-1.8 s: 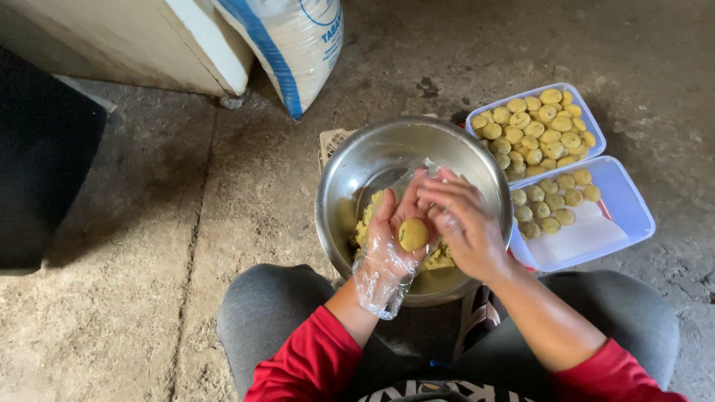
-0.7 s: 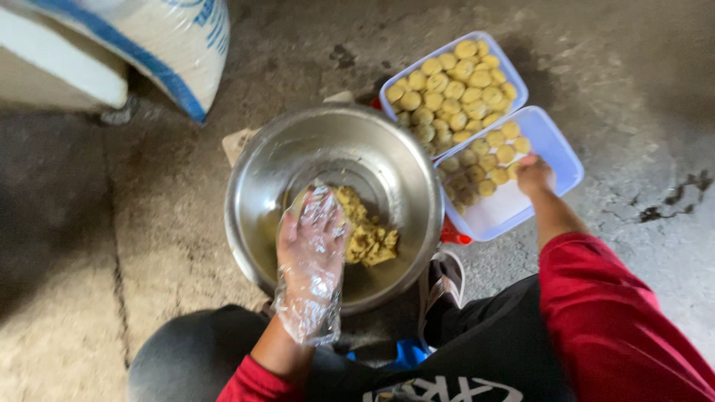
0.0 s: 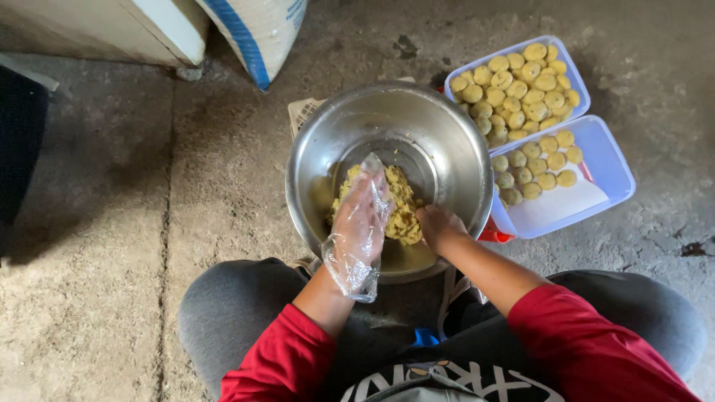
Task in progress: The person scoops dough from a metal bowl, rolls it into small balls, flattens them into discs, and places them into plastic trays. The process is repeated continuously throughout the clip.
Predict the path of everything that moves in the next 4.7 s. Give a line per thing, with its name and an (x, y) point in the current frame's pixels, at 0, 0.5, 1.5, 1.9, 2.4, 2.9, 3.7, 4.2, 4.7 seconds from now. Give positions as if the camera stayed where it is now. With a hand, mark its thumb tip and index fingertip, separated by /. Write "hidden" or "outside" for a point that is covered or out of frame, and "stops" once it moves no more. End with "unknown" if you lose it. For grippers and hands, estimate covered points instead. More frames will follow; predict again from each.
small yellow dough disc: hidden (433, 204) (439, 172) (449, 173) hidden hidden hidden hidden hidden
left hand: (362, 179)/(374, 166) (388, 224)/(391, 209) (380, 185)/(386, 182) (385, 194)/(387, 157) (381, 186)/(390, 161) (374, 183)/(384, 162) (356, 178)/(386, 165) (337, 261)/(315, 214) (399, 189)/(433, 179)
right hand: (418, 229)/(417, 215) (410, 207)/(400, 205) (444, 155)/(417, 160) (435, 163)/(420, 159) (479, 115)/(461, 153) (492, 113)/(481, 164) (374, 214)/(375, 208) (349, 231)/(334, 177) (369, 205)/(359, 160)

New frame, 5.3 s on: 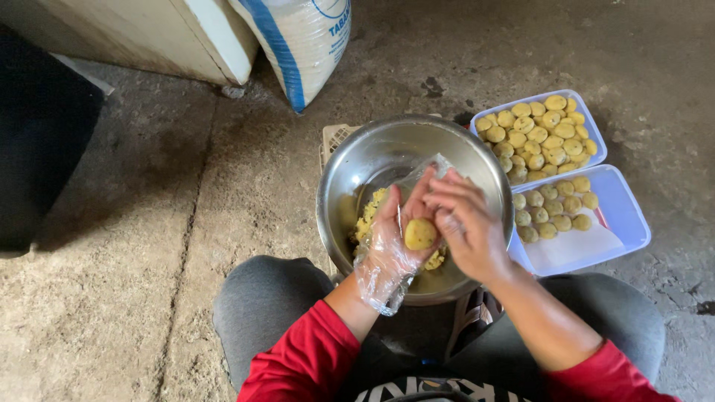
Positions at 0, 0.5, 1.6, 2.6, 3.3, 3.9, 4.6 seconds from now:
small yellow dough disc: (420, 233) (408, 243) (597, 216) stops
small yellow dough disc: hidden hidden hidden (430, 239) (439, 214) (477, 208) (485, 195)
left hand: (389, 182)/(436, 168) (392, 191)/(412, 183) (407, 182)/(419, 179) (418, 226)/(427, 223) (418, 217)/(418, 213) (432, 221)/(434, 206) (415, 214)/(412, 190)
right hand: (437, 222)/(429, 199) (426, 248)/(423, 226) (495, 171)/(503, 153) (430, 228)/(425, 225) (444, 211)/(434, 196) (476, 180)/(463, 184) (492, 173)/(474, 170)

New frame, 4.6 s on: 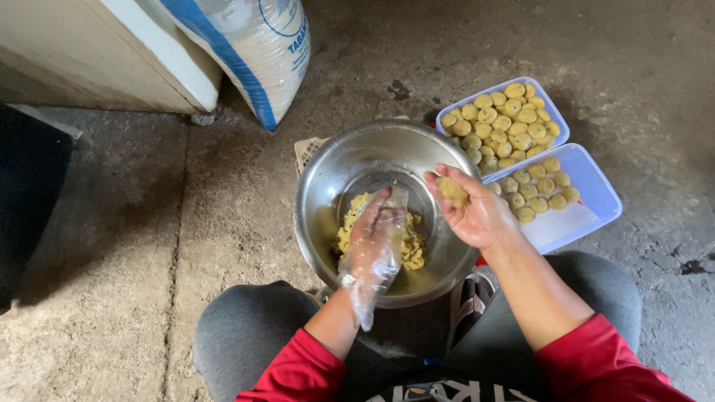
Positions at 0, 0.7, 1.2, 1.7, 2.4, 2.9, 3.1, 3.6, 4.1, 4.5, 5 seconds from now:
small yellow dough disc: (452, 191) hidden hidden hidden (380, 251) (521, 225) (520, 235) hidden hidden hidden hidden
small yellow dough disc: hidden hidden hidden hidden hidden hidden hidden hidden (412, 239) (402, 229) (390, 216)
left hand: (389, 218)/(384, 195) (396, 205)/(435, 196) (346, 253)/(331, 211) (386, 234)/(401, 195) (349, 201)/(380, 180) (360, 210)/(386, 197) (364, 209)/(388, 196) (354, 205)/(373, 194) (371, 222)/(376, 213) (387, 229)/(398, 222) (391, 216)/(393, 208)
right hand: (456, 169)/(439, 169) (387, 215)/(377, 179) (374, 256)/(356, 217) (368, 271)/(351, 234) (379, 261)/(378, 242) (501, 228)/(503, 219) (502, 244)/(506, 234) (450, 205)/(448, 194) (399, 239)/(402, 226) (396, 227)/(391, 213) (402, 229)/(394, 207)

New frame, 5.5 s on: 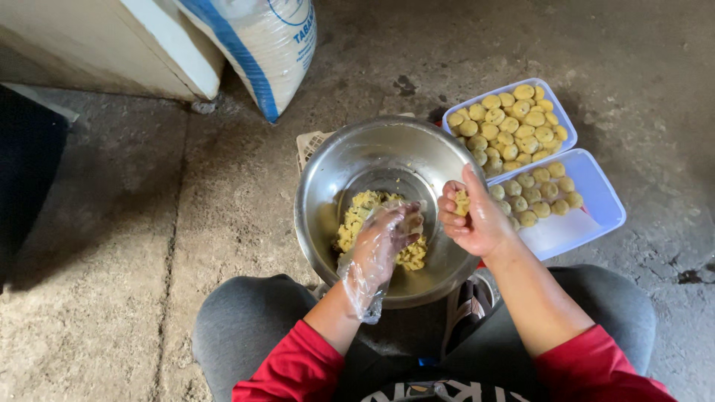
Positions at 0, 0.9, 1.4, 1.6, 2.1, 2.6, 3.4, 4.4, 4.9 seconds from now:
small yellow dough disc: (461, 203) (461, 197) (462, 202) (463, 205) hidden hidden hidden (472, 208) (530, 233)
left hand: (397, 214)/(406, 207) (400, 217)/(403, 191) (390, 208)/(402, 187) (385, 204)/(399, 183) (389, 203)/(424, 210) (381, 255)/(399, 185) (371, 242)/(378, 202) (359, 204)/(381, 197) (367, 202)/(390, 197)
right hand: (467, 167)/(454, 193) (473, 164)/(446, 188) (488, 163)/(478, 203) (484, 168)/(468, 193) (419, 208)/(413, 213) (372, 267)/(366, 205) (370, 275)/(359, 233) (465, 214)/(463, 192) (512, 231)/(524, 223)

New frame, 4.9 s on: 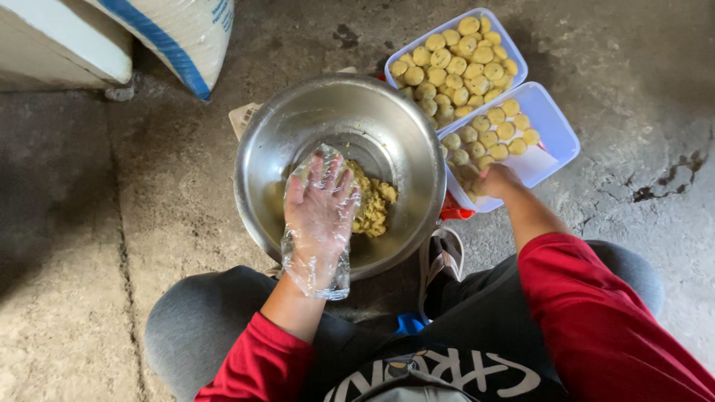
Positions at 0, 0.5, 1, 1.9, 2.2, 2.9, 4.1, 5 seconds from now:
small yellow dough disc: hidden hidden (379, 196) (401, 157) hidden hidden hidden (326, 222)
left hand: (295, 174)/(320, 164) (284, 179)/(312, 157) (278, 194)/(297, 184) (313, 185)/(354, 175) (298, 174)/(334, 161) (311, 178)/(344, 167) (342, 194)/(385, 168) (278, 178)/(318, 148)
right hand: (463, 178)/(474, 167) (361, 218)/(349, 173) (364, 192)/(364, 193) (390, 132)/(383, 124) (432, 104)/(413, 147) (425, 114)/(412, 163) (320, 197)/(294, 164) (319, 233)/(311, 208)

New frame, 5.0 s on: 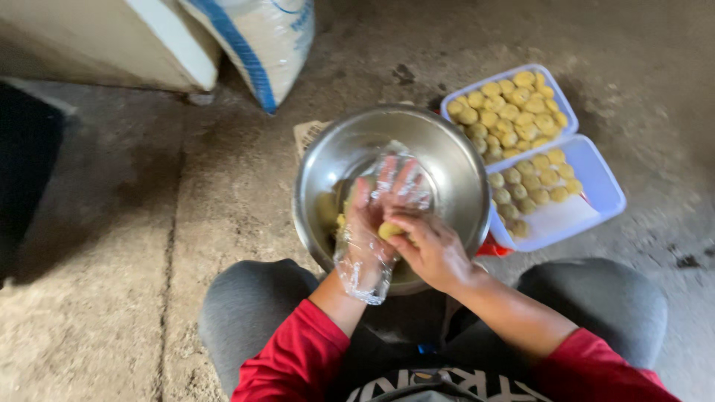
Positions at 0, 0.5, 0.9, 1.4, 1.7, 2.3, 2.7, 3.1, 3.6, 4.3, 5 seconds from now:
small yellow dough disc: (391, 231) (541, 198) (544, 215) (535, 220) stops
small yellow dough disc: hidden hidden hidden hidden hidden (422, 215) (407, 201) (462, 184) (472, 182) (474, 184) hidden
left hand: (358, 184)/(393, 165) (370, 190)/(396, 181) (369, 182)/(394, 172) (346, 189)/(369, 175) (344, 197)/(359, 186) (401, 209)/(408, 201) (402, 202)/(408, 199) (401, 203)/(402, 191) (398, 200)/(398, 177) (394, 194)/(409, 181) (382, 190)/(412, 175)
right hand: (388, 239)/(387, 214) (525, 198)/(532, 182) (531, 191)/(545, 177) (401, 252)/(409, 221) (410, 231)/(409, 227) (408, 220)/(408, 206) (415, 213)/(411, 192) (459, 162)/(442, 169) (503, 138)/(470, 176) (486, 133)/(465, 167) (379, 221)/(372, 176)

